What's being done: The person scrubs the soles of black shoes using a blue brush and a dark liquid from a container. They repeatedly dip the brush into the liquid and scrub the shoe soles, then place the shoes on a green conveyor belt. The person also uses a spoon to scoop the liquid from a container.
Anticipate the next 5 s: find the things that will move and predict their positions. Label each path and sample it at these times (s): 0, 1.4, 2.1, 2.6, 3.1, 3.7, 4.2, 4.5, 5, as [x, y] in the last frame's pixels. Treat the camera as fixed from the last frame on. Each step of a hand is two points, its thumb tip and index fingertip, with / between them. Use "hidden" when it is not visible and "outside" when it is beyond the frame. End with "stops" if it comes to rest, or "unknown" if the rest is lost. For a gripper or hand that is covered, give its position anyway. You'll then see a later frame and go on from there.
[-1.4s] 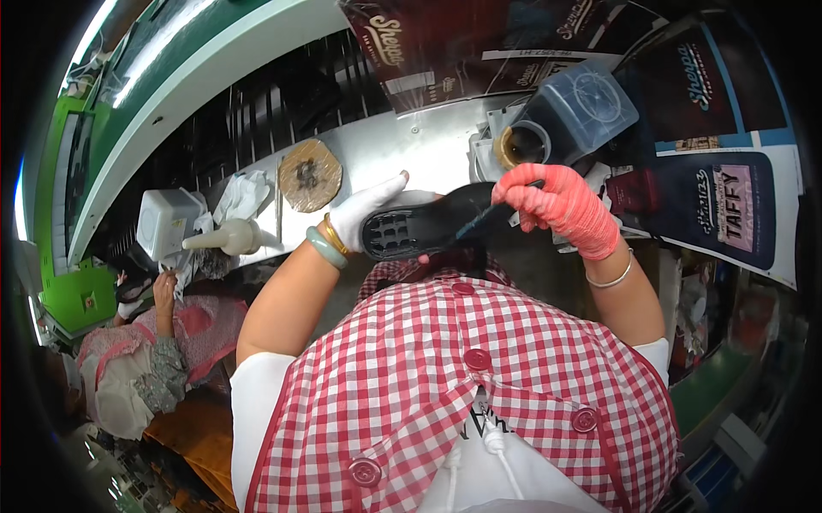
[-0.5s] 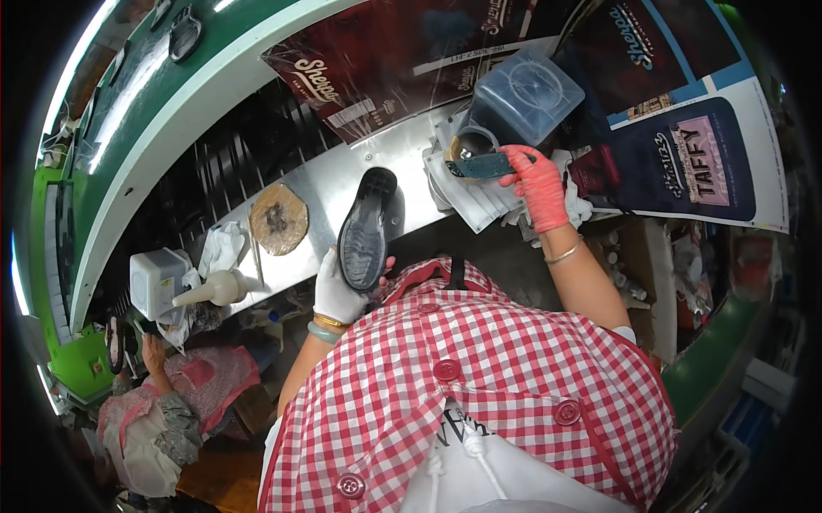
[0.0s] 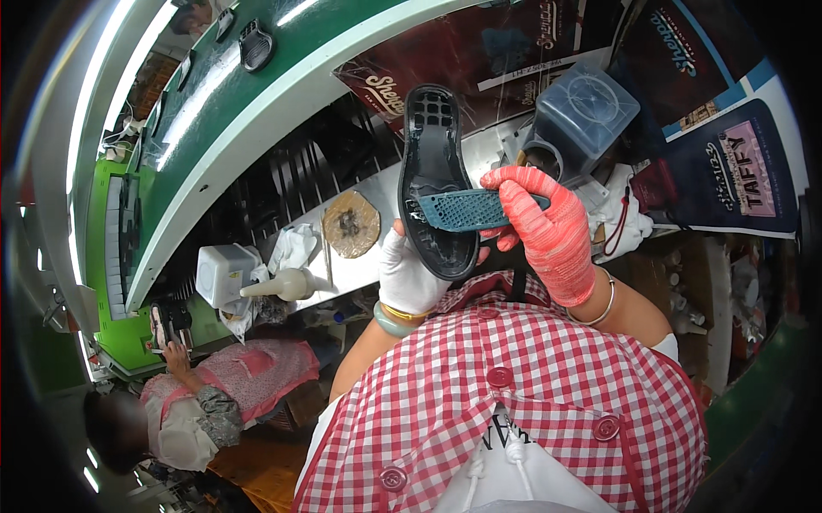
black shoe sole: [434, 180] [445, 187] [460, 252] [480, 266] [469, 264] [459, 250] [421, 242] [429, 235] [219, 140]
blue brush: [473, 209] [480, 242] [444, 260] [473, 255] [510, 246] [457, 246] [555, 175] [542, 176] [549, 179]
left hand: [388, 222]/[441, 192] [391, 218]/[451, 201] [417, 217]/[472, 227] [436, 226]/[476, 254] [429, 219]/[465, 257] [425, 212]/[468, 233] [390, 250]/[420, 243] [393, 250]/[428, 239] [173, 186]/[203, 143]
right hand: [508, 185]/[487, 183] [504, 214]/[487, 217] [458, 220]/[450, 232] [484, 219]/[475, 237] [519, 218]/[508, 228] [502, 259]/[490, 244] [576, 170]/[572, 168] [563, 170]/[560, 168] [572, 185]/[573, 173]

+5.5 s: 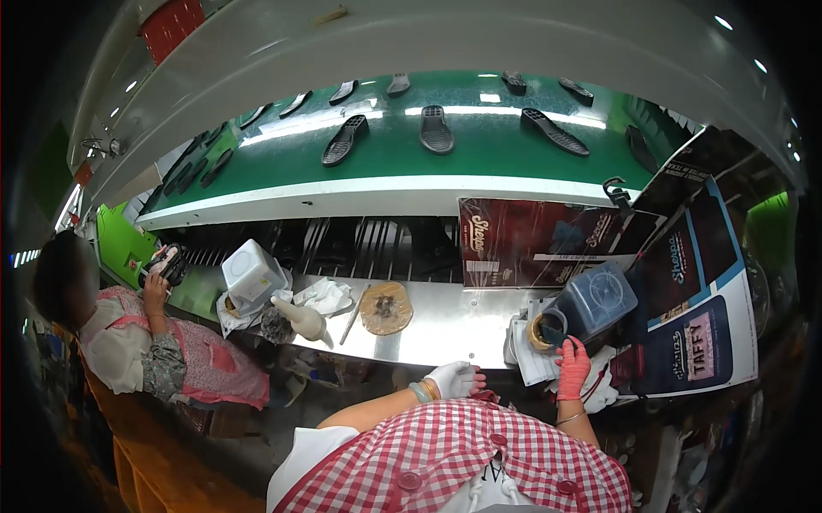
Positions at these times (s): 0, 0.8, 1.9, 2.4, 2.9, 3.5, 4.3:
thin stick-like spoon: [351, 319] [351, 319] [356, 312] [361, 311] [395, 324] [499, 331] [515, 335]
left hand: [468, 363]/[480, 369] [433, 367]/[446, 369] [362, 326]/[363, 321] [360, 326]/[358, 323] [390, 338]/[394, 327] [481, 345]/[486, 336] [498, 341]/[501, 348]
right hand: [568, 342]/[567, 339] [587, 343]/[576, 340] [518, 388]/[513, 390] [514, 374]/[510, 375] [601, 291]/[605, 285] [596, 282]/[607, 267] [594, 281]/[606, 269]

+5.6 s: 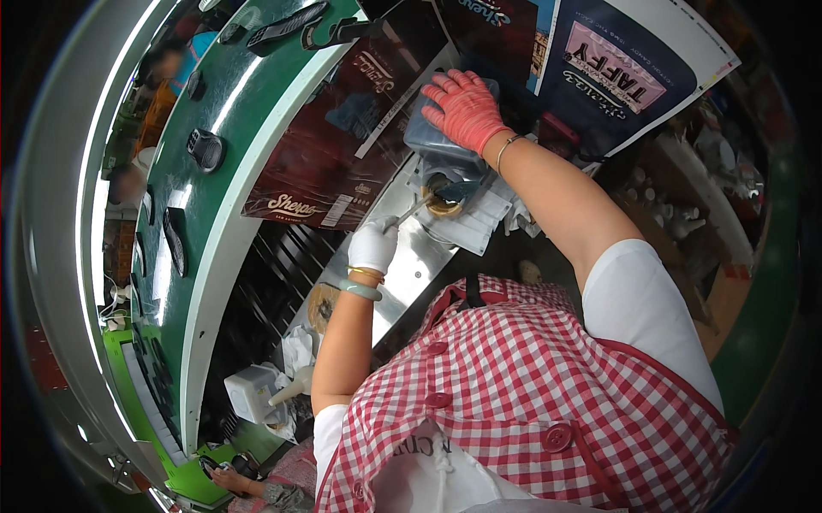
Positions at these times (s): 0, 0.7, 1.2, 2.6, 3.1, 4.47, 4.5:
thin stick-like spoon: [411, 212] [392, 204] [399, 203] [323, 192] [366, 315] [403, 256] [404, 254]
left hand: [393, 224]/[393, 219] [387, 223]/[382, 217] [398, 224]/[393, 218] [339, 223]/[331, 209] [377, 330]/[375, 325] [397, 278]/[399, 272] [398, 276]/[399, 270]

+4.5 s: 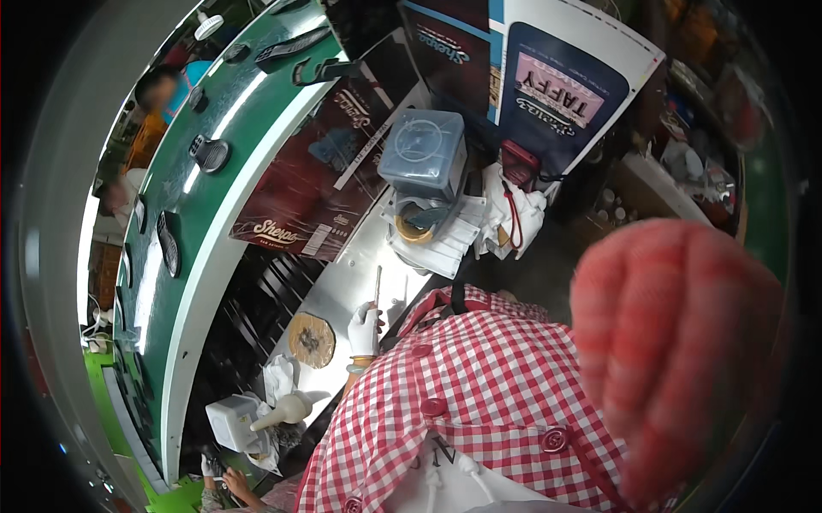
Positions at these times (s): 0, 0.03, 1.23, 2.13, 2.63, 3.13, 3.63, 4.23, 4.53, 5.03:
thin stick-like spoon: [378, 287] [378, 286] [382, 208] [389, 207] [393, 209] [379, 204] [385, 210] [396, 209] [394, 207] [376, 211]
left hand: [373, 309]/[374, 303] [374, 307]/[375, 301] [365, 218]/[368, 210] [371, 215]/[372, 210] [372, 219]/[375, 211] [360, 217]/[359, 210] [365, 222]/[368, 215] [375, 214]/[377, 208] [374, 211]/[376, 208] [357, 222]/[358, 215]
right hand: [730, 377]/[702, 425] [746, 379]/[719, 428] [399, 151]/[404, 132] unknown

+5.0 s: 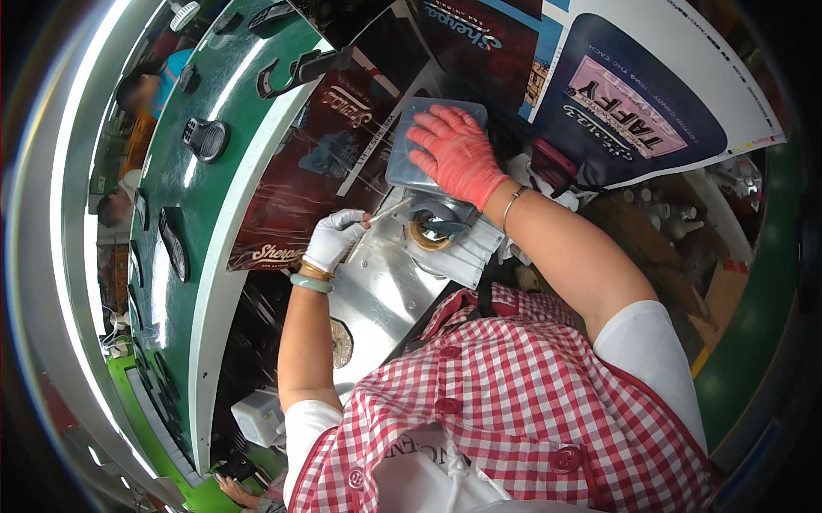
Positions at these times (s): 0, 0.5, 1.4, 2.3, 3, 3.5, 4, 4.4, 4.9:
thin stick-like spoon: [388, 213] [393, 207] [391, 209] [401, 211] [398, 210] [400, 208] [404, 212] [410, 202] [402, 210]
left hand: [367, 227]/[368, 218] [374, 220]/[378, 210] [376, 222]/[380, 213] [385, 225]/[388, 218] [376, 227]/[382, 218] [372, 221]/[382, 218] [385, 224]/[394, 220] [386, 216]/[393, 214] [379, 222]/[384, 214]

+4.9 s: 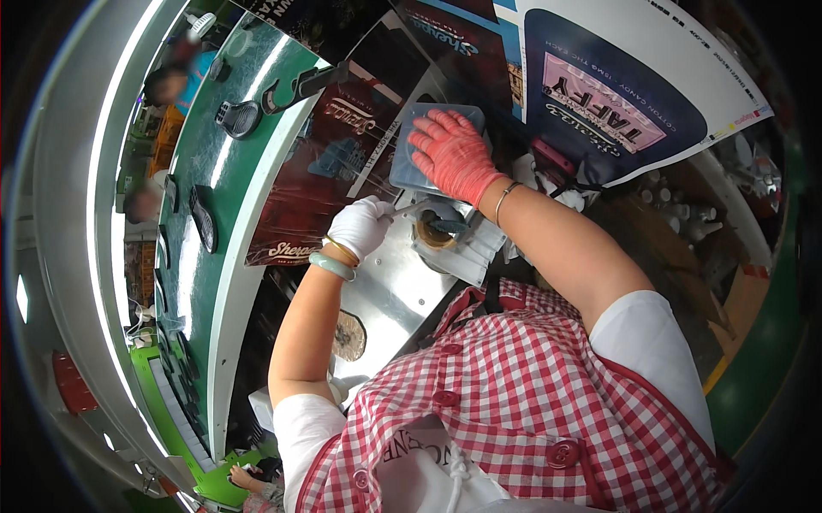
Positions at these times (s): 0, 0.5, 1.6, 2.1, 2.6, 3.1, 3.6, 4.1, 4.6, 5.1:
thin stick-like spoon: [408, 209] [407, 209] [390, 255] [383, 293] [402, 272] [441, 209] [447, 203] [451, 198] [433, 207] [432, 209]
left hand: [387, 220]/[392, 212] [392, 219]/[395, 214] [390, 280]/[391, 266] [390, 318]/[391, 306] [400, 293]/[407, 285] [447, 221]/[454, 224] [454, 214]/[458, 216] [457, 208]/[460, 211] [439, 214]/[444, 216] [440, 217]/[444, 217]
right hand: [419, 155]/[416, 137] [420, 154]/[417, 136] [433, 140]/[426, 121] [444, 126]/[435, 109] [446, 122]/[443, 98] [439, 130]/[434, 102] stops

